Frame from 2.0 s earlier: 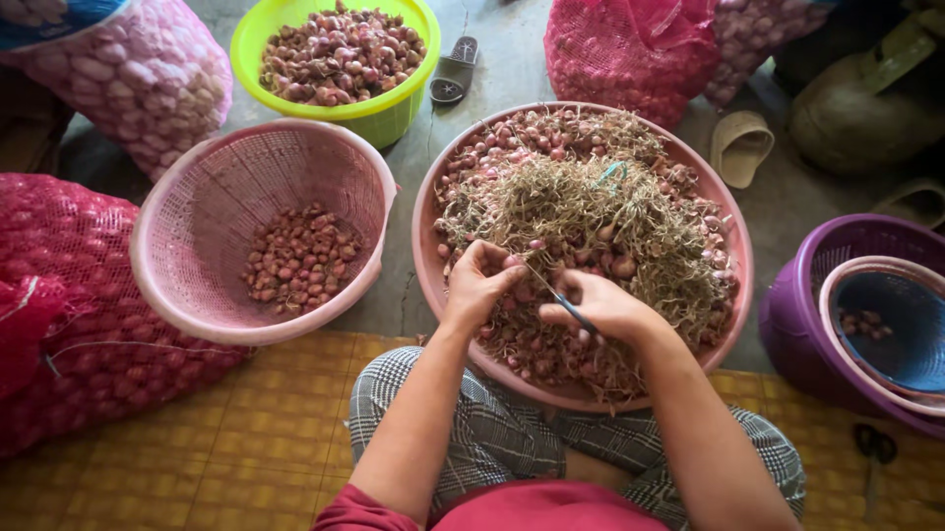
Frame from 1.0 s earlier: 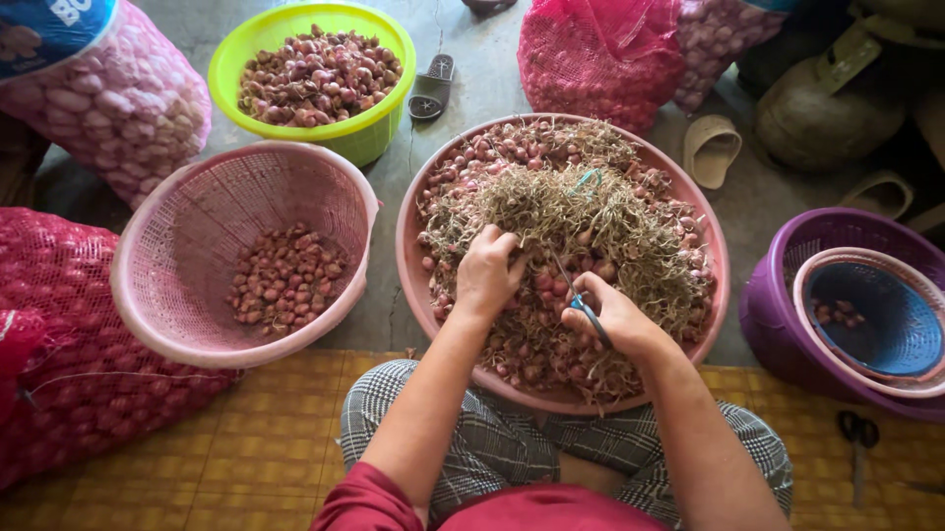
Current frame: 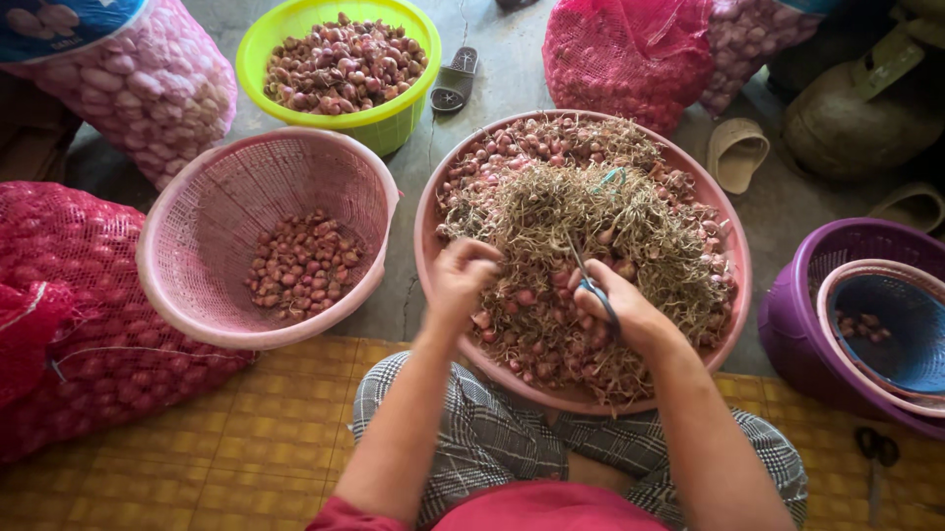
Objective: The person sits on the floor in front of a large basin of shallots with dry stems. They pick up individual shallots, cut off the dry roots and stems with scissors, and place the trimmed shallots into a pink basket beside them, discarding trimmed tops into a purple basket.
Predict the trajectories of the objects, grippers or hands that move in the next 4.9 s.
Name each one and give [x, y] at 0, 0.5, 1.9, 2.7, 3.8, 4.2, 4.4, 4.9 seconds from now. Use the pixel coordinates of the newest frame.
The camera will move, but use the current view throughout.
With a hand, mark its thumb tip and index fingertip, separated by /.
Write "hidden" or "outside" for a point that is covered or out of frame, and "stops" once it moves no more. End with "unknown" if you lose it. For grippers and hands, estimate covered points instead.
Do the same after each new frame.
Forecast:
blue-handled scissors: [586, 282] [593, 321] [566, 358] [555, 332] [574, 365] [613, 341] [616, 340] [563, 335]
left hand: [491, 260]/[494, 252] [526, 316]/[524, 303] [492, 295]/[490, 290] [492, 302]/[483, 309] [476, 335]/[475, 324] [548, 311]/[541, 309] [547, 300]/[537, 288] [524, 304]/[519, 303]
right hand: [571, 294]/[573, 289] [578, 335]/[581, 328] [547, 368]/[554, 362] [538, 345]/[545, 339] [558, 384]/[563, 370] [608, 352]/[600, 345] [608, 353]/[602, 344] [545, 348]/[553, 340]

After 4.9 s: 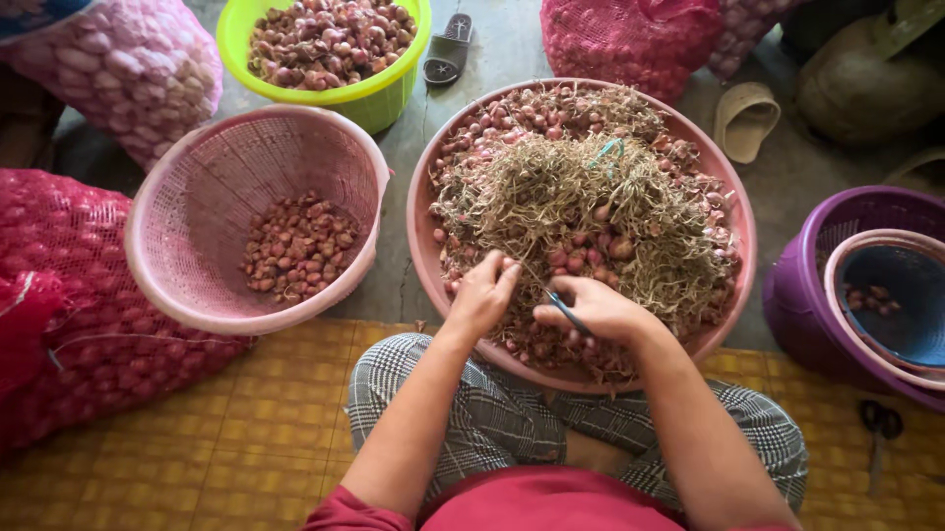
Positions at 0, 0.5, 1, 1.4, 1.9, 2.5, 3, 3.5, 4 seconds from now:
blue-handled scissors: [557, 299] [609, 282] [596, 296] [585, 290] [633, 299] [575, 312] [631, 313] [629, 399] [592, 382]
small pink shallot: hidden hidden hidden hidden hidden [526, 298] [344, 254] hidden hidden
left hand: [513, 267]/[508, 267] [549, 260]/[533, 251] [540, 251]/[539, 255] [545, 265]/[538, 265] [596, 256]/[575, 254] [536, 288]/[537, 296] [399, 255]/[378, 238] [554, 332]/[543, 319] [555, 343]/[543, 334]
right hand: [537, 314]/[546, 306] [597, 296]/[592, 287] [576, 315]/[586, 296] [565, 316]/[579, 302] [616, 318]/[618, 309] [560, 346]/[566, 320] [606, 334]/[612, 319] [603, 414]/[614, 406] [571, 397]/[579, 390]

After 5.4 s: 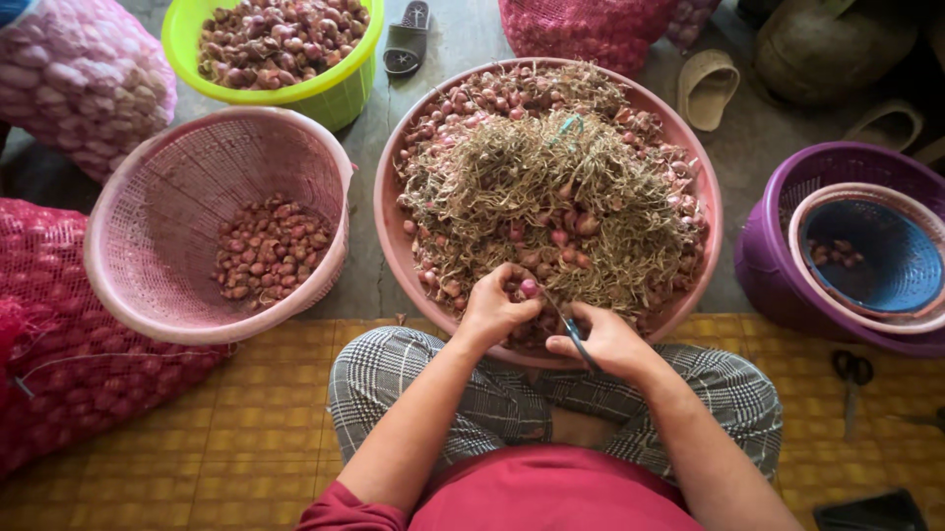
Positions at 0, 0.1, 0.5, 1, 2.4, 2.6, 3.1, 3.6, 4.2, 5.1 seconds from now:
blue-handled scissors: [570, 326] [568, 323] [576, 311] [562, 311] [562, 340] [598, 326] [640, 274] [601, 237] [604, 237] [596, 234]
left hand: [540, 301]/[533, 285] [543, 308]/[535, 292] [537, 270]/[519, 256] [531, 269]/[531, 270] [525, 305]/[520, 288] [431, 281]/[428, 260] [585, 207]/[569, 201] [568, 217]/[558, 214] [546, 217]/[531, 206] [505, 218]/[510, 215]
right hand: [548, 343]/[557, 326] [545, 342]/[556, 323] [556, 319]/[562, 318] [543, 317]/[551, 322] [540, 356]/[553, 354] [575, 341]/[581, 335] [616, 286]/[627, 276] [587, 254]/[599, 253] [587, 254]/[595, 251] [576, 250]/[591, 247]

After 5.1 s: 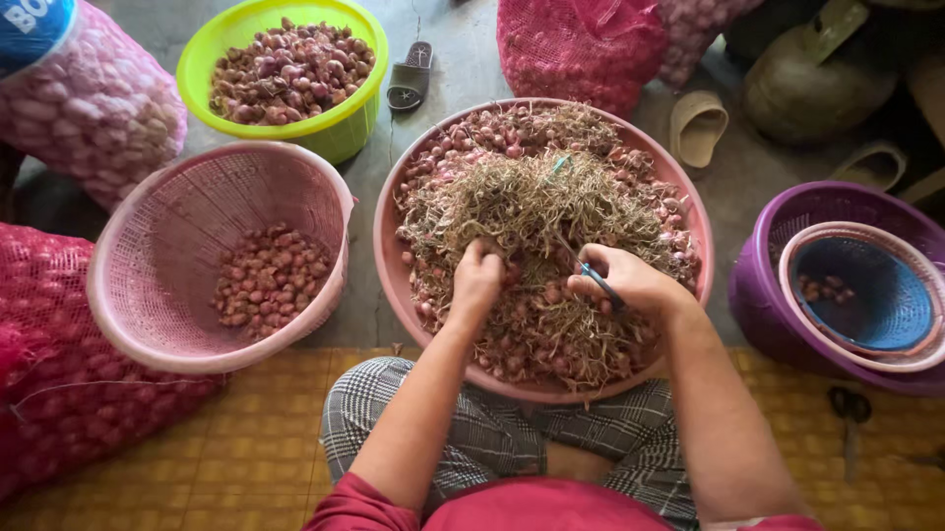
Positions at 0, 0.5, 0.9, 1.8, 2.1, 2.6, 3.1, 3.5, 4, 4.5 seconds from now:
blue-handled scissors: [588, 271] [583, 300] [544, 324] [664, 254] [636, 214] [679, 183] [645, 189] [663, 250] [545, 283] [559, 275]
tied bunch of dry-stemmed shallots: [539, 207] [539, 207] [539, 207] [539, 207] [567, 190] [582, 183] [574, 191] [579, 204] [561, 204] [561, 204]
small pale shallot: hidden [483, 287] [463, 300] hidden hidden hidden hidden hidden hidden hidden
purple-red shallot: hidden hidden hidden hidden hidden hidden [523, 215] [524, 241] [498, 247] hidden
left hand: [502, 254]/[506, 252] [506, 284]/[491, 279] [491, 305]/[471, 295] [490, 272]/[461, 180] [536, 193]/[529, 158] [545, 141]/[556, 145] [524, 174]/[507, 157] [532, 247]/[518, 228] [495, 249]/[494, 244] [464, 250]/[464, 251]
right hand: [569, 286]/[583, 283] [566, 325]/[579, 310] [528, 358]/[542, 327] [615, 263]/[663, 230] [594, 230]/[637, 186] [642, 204]/[659, 159] [609, 209]/[638, 164] [638, 256]/[662, 236] [521, 299]/[540, 289] [530, 290]/[549, 274]

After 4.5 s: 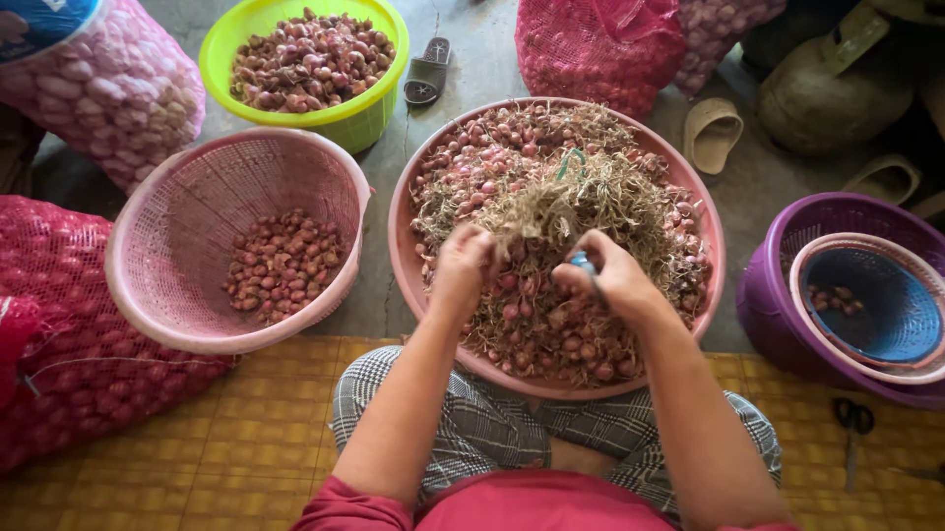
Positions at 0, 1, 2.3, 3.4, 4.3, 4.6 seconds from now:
blue-handled scissors: [582, 264] [558, 211] [511, 251] [536, 225] [556, 259] [569, 220]
left hand: [492, 237]/[491, 238] [512, 221]/[497, 214] [476, 230]/[471, 217] [495, 208]/[489, 197] [434, 235]/[433, 231] [441, 203]/[439, 165]
right hand: [554, 276]/[571, 263] [528, 217]/[549, 221] [486, 264]/[505, 258] [509, 234]/[533, 235] [525, 268]/[539, 264] [547, 220]/[558, 229]

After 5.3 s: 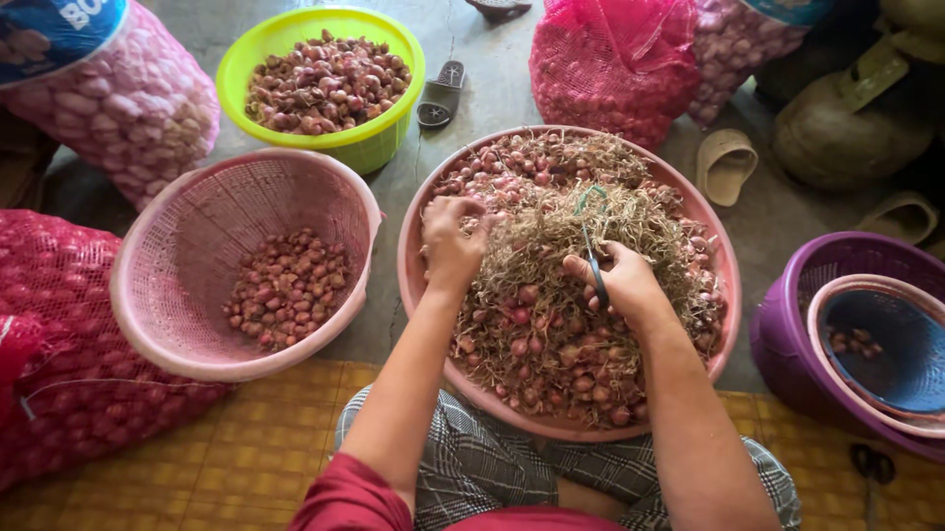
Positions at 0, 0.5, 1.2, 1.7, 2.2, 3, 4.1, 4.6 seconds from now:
blue-handled scissors: [594, 263] [588, 285] [544, 326] [529, 307] [544, 297] [525, 320] [556, 272] [593, 371]
left hand: [492, 217]/[479, 215] [509, 255]/[505, 234] [476, 248]/[478, 254] [470, 257]/[472, 262] [460, 261]/[461, 238] [481, 284]/[477, 276] [394, 295]/[388, 285] [512, 327]/[505, 315]
right hand: [568, 260]/[589, 251] [560, 286]/[572, 278] [513, 333]/[532, 332] [504, 319]/[519, 310] [517, 311]/[525, 291] [500, 342]/[517, 316] [520, 289]/[550, 254] [571, 398]/[591, 371]

